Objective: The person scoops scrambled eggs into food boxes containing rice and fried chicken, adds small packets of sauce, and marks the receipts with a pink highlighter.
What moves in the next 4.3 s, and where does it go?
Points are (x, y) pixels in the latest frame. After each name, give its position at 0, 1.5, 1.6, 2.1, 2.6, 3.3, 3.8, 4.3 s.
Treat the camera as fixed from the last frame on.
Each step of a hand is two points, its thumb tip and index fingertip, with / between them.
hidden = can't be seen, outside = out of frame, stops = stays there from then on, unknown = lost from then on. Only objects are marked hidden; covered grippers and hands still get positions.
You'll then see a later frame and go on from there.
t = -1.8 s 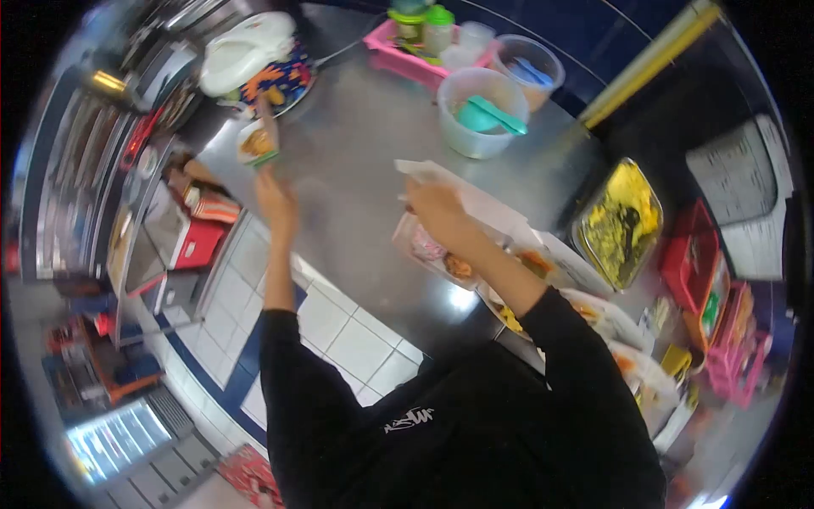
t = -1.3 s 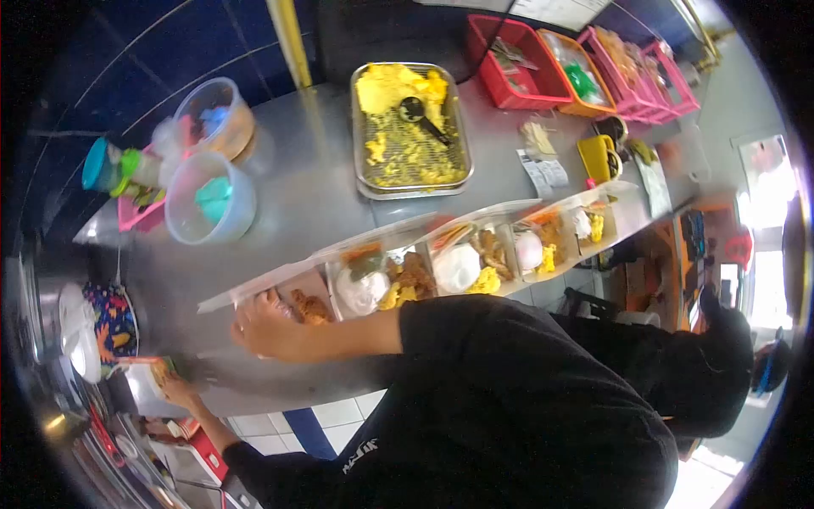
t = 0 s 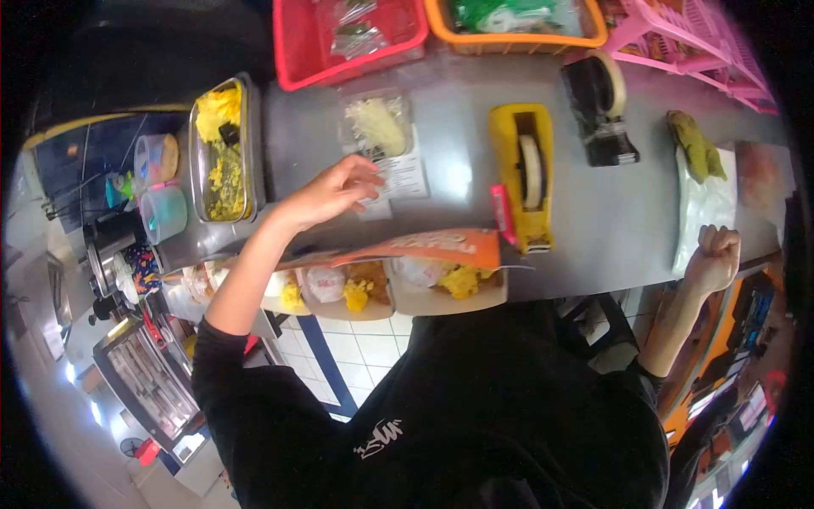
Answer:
small clear sauce packet: hidden hidden hidden hidden (182, 326) (160, 308) hidden hidden
long white paper receipt: (373, 197) (373, 197) (373, 197) (373, 197) (373, 197) (373, 197) (364, 181) (400, 168)
white paper receipt: hidden hidden hidden hidden hidden (387, 186) (440, 153) (428, 167)
left hand: (371, 191)/(375, 172) (257, 312)/(238, 299) (255, 308)/(235, 295) (427, 346)/(394, 294) (184, 327)/(184, 324) (173, 315)/(168, 310) (360, 176)/(354, 175) (393, 164)/(394, 159)
right hand: (720, 231)/(719, 240) (737, 90)/(741, 88) (742, 89)/(747, 88) (762, 142)/(764, 130) (268, 319)/(261, 270) (391, 187)/(384, 167) (417, 138)/(455, 118) (400, 151)/(415, 144)

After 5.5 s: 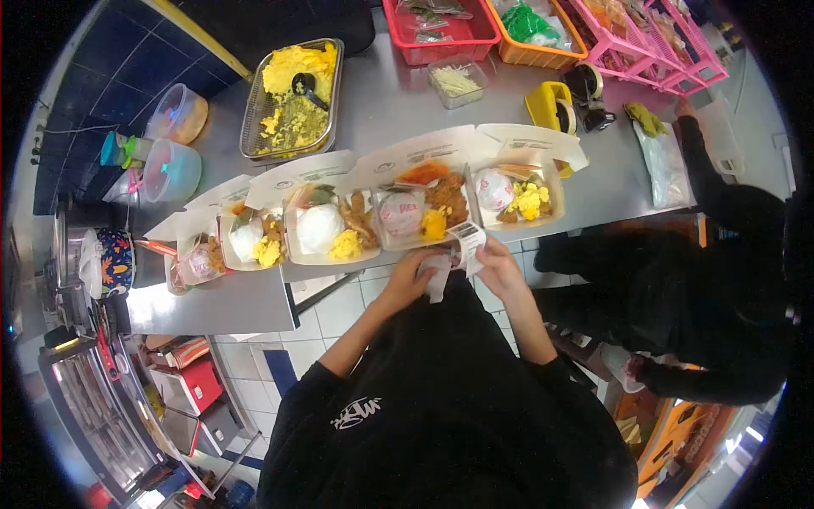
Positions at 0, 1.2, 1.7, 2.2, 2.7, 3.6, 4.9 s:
long white paper receipt: (439, 274) (406, 252) (418, 251) (430, 249) stops
short white paper receipt: (467, 242) (451, 224) (382, 258) (169, 293) (171, 280) (193, 299) (193, 299)
white paper receipt: (473, 258) (463, 235) (361, 278) (205, 305) (188, 293) (216, 294) (224, 293)
left hand: (433, 270)/(438, 254) (436, 252)/(433, 242) (346, 283)/(333, 255) (174, 304)/(167, 296) (173, 293)/(169, 295) (222, 308)/(212, 298) (429, 282)/(443, 275)
right hand: (476, 251)/(466, 232) (459, 230)/(456, 222) (382, 268)/(376, 261) (216, 317)/(206, 307) (197, 310)/(195, 298) (211, 278)/(208, 279) (583, 80)/(576, 69)

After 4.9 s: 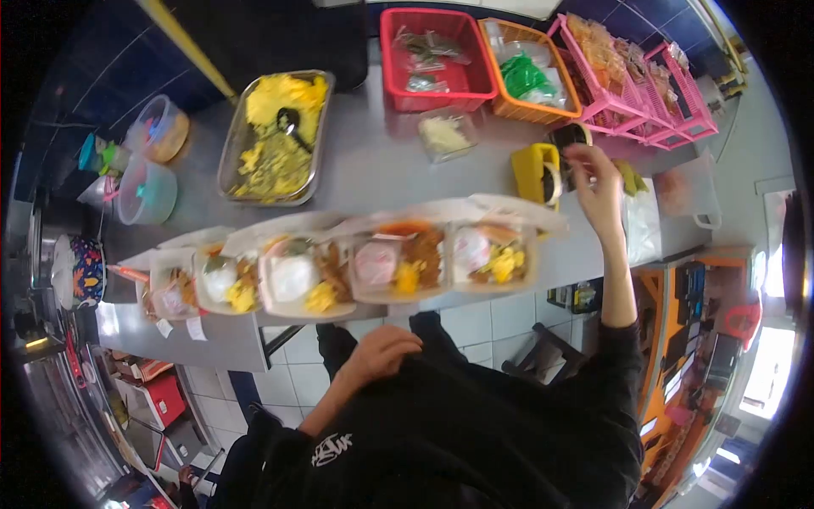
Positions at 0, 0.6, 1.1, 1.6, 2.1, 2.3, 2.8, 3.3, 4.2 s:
pink highlighter: hidden (534, 234) (534, 234) (534, 234) (619, 147) (542, 323) (479, 332) (429, 302) (431, 303)
left hand: (403, 349)/(417, 346) (416, 321)/(419, 307) (395, 342)/(399, 333) (394, 323)/(394, 311) (395, 317)/(391, 297) (422, 363)/(419, 340) (379, 385)/(379, 367) (385, 328)/(395, 315) (377, 324)/(395, 315)
right hand: (579, 163)/(574, 151) (519, 206)/(521, 197) (529, 219)/(520, 214) (533, 210)/(531, 206) (642, 163)/(641, 151) (547, 333)/(552, 324) (481, 337)/(472, 339) (423, 305)/(427, 302) (423, 304)/(427, 302)

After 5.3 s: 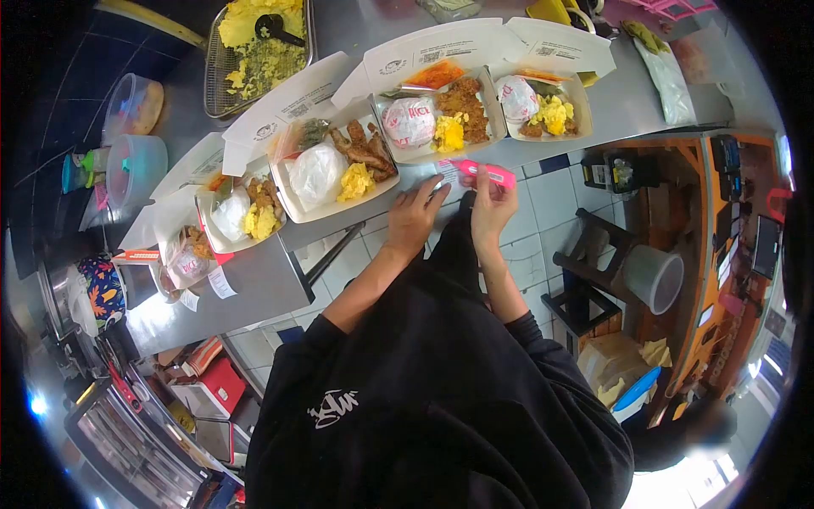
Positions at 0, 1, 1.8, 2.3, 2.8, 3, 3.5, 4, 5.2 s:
pink highlighter: (483, 172) (488, 175) (484, 179) (478, 183) (489, 178) (501, 198) (466, 197) (252, 289) (232, 284)
left hand: (431, 201)/(446, 187) (437, 203)/(448, 185) (437, 203)/(448, 185) (436, 207)/(447, 185) (439, 208)/(450, 186) (440, 215)/(446, 196) (296, 286)/(288, 281) (209, 297)/(202, 289) (215, 299)/(195, 284)
right hand: (483, 168)/(486, 166) (482, 171)/(486, 169) (478, 176)/(482, 173) (475, 179)/(482, 176) (487, 175)/(490, 174) (499, 196)/(501, 193) (467, 195)/(465, 193) (242, 293)/(245, 290) (222, 285)/(224, 282)

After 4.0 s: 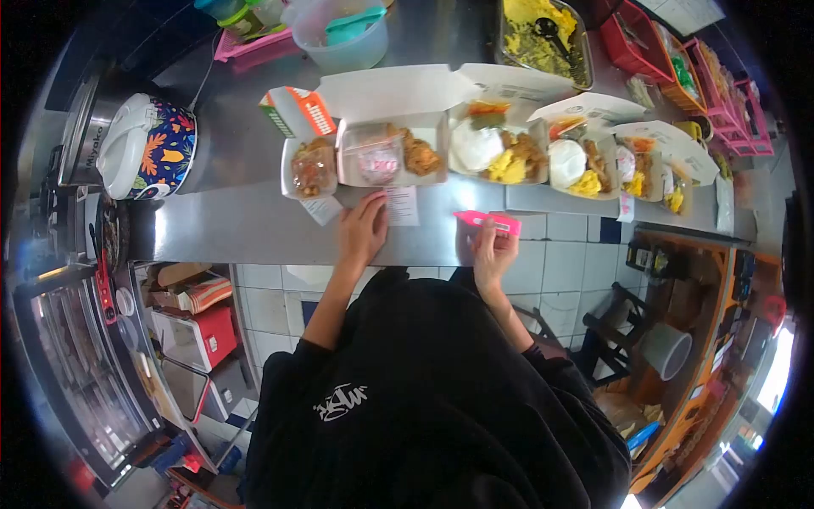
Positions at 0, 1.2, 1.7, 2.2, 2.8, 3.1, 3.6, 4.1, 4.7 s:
pink highlighter: (490, 223) (426, 211) (416, 214) (413, 219) (414, 224) (419, 230) (425, 230) (334, 210) (342, 206)
left hand: (385, 213)/(385, 199) (389, 218)/(381, 188) (389, 222)/(380, 189) (391, 223)/(380, 190) (389, 226)/(382, 190) (389, 226)/(380, 190) (369, 226)/(362, 205) (317, 221)/(295, 201) (318, 225)/(294, 201)
right hand: (489, 220)/(488, 219) (420, 206)/(422, 204) (410, 208)/(415, 207) (407, 214)/(412, 213) (412, 219)/(417, 220) (411, 223)/(416, 223) (424, 224)/(427, 221) (325, 209)/(331, 203) (335, 206)/(340, 202)

